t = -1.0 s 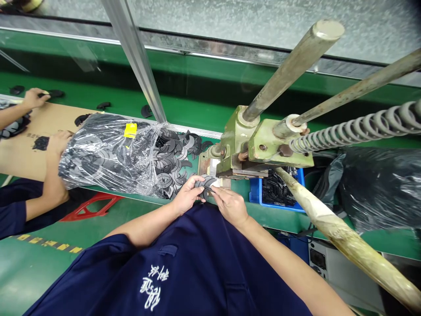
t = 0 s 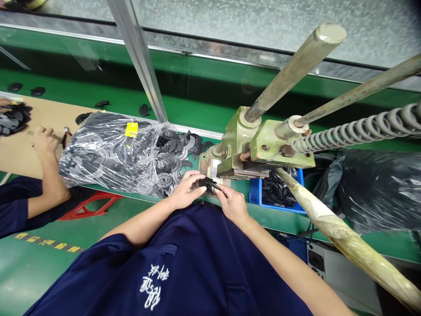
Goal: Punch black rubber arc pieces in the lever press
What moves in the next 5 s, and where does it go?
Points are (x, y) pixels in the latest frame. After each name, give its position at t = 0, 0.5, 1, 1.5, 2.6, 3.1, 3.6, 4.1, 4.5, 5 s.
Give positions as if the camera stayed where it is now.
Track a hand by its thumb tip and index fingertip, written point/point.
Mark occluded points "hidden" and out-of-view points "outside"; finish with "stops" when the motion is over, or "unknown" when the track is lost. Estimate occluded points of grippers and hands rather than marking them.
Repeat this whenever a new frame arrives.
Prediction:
tape-wrapped press lever: (343, 235) (343, 235) (343, 235) (343, 235) (343, 235) (345, 236) (275, 216) (265, 213) stops
black rubber arc piece: (207, 183) (209, 187) (210, 183) (215, 186) (203, 184) (210, 171) (212, 171) (210, 170) (212, 171) (214, 172)
left hand: (205, 188)/(206, 179) (205, 179)/(204, 186) (210, 188)/(209, 188) (206, 183)/(202, 187) (206, 176)/(204, 178) (212, 172)/(210, 173) (212, 173)/(211, 173) (211, 174)/(208, 170) (214, 178)/(210, 173) (214, 178)/(212, 175)
right hand: (216, 190)/(211, 186) (215, 190)/(208, 197) (206, 197)/(212, 181) (214, 193)/(208, 191) (246, 187)/(245, 182) (327, 223)/(307, 191) (264, 225)/(273, 198) (252, 217)/(267, 197) stops

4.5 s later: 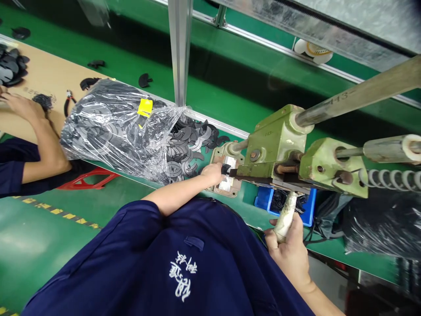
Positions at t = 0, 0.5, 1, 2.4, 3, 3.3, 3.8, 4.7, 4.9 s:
left hand: (226, 176)/(222, 170) (226, 176)/(224, 173) (227, 172)/(225, 170) (226, 173)/(226, 170) (226, 174)/(229, 172) (227, 173)/(226, 170) (225, 173)/(226, 173) (219, 168)/(218, 166) (212, 167)/(210, 165)

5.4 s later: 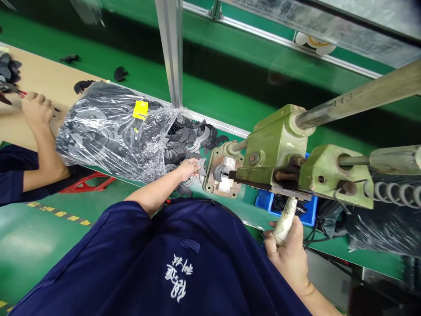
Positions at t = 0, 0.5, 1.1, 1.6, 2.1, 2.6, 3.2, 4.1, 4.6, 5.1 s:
tape-wrapped press lever: (284, 227) (283, 227) (284, 227) (284, 227) (284, 227) (284, 228) (284, 226) (285, 228) (326, 248) (325, 248)
left hand: (201, 167)/(201, 164) (222, 177)/(222, 158) (221, 175)/(222, 172) (222, 172)/(222, 172) (221, 173)/(222, 172) (222, 173)/(223, 172) (223, 175)/(222, 172) (221, 171)/(221, 173) (223, 171)/(222, 173) (219, 170)/(219, 171)
right hand: (268, 230)/(292, 213) (267, 229)/(289, 213) (267, 229)/(290, 212) (268, 231)/(290, 212) (268, 230)/(291, 212) (268, 231)/(290, 213) (268, 229)/(290, 212) (270, 233)/(292, 214) (308, 252)/(312, 223) (306, 254)/(312, 224)

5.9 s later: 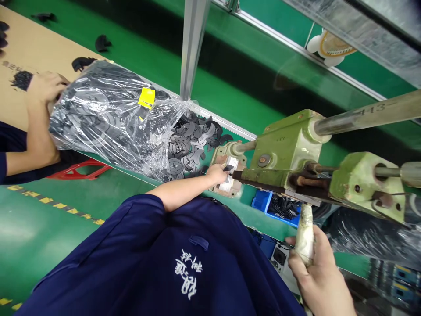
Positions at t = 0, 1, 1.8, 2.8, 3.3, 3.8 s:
tape-wrapped press lever: hidden (289, 228) (288, 227) (300, 234) outside outside
black rubber arc piece: (228, 169) (230, 170) (229, 171) (210, 170) (207, 170) (204, 170)
left hand: (231, 173)/(227, 174) (229, 175)/(228, 174) (228, 175)/(226, 173) (212, 170)/(212, 170) (224, 163)/(215, 169) (208, 173)/(207, 164)

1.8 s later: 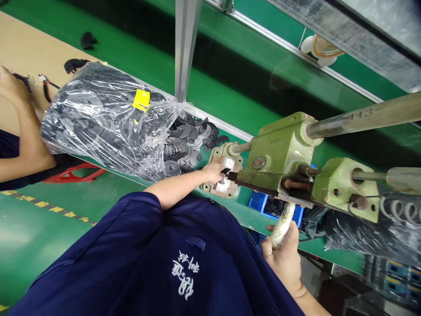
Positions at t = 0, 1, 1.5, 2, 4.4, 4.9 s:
tape-wrapped press lever: (281, 230) (284, 233) (390, 306) stops
black rubber arc piece: (225, 172) (206, 172) (203, 171) (201, 171) hidden (178, 164)
left hand: (225, 176)/(223, 174) (208, 171)/(209, 172) (220, 164)/(212, 170) (204, 175)/(203, 165) unknown

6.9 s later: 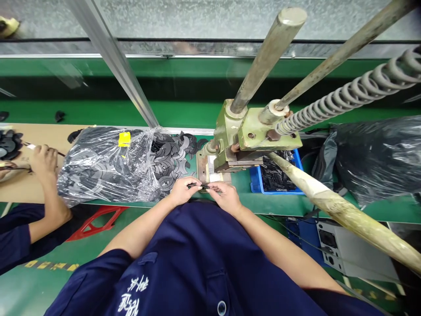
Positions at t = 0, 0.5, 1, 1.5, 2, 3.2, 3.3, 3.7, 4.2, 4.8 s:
tape-wrapped press lever: (342, 212) (342, 212) (342, 212) (342, 212) (303, 221) (269, 201) stops
black rubber arc piece: (197, 185) (195, 187) (199, 188) (206, 170) (209, 170) (207, 166) (209, 167) stops
left hand: (202, 186)/(201, 187) (201, 189)/(200, 186) (204, 191)/(202, 189) (210, 172)/(209, 171) (211, 172)/(211, 170) (210, 168)/(209, 170) (212, 169)/(210, 170) stops

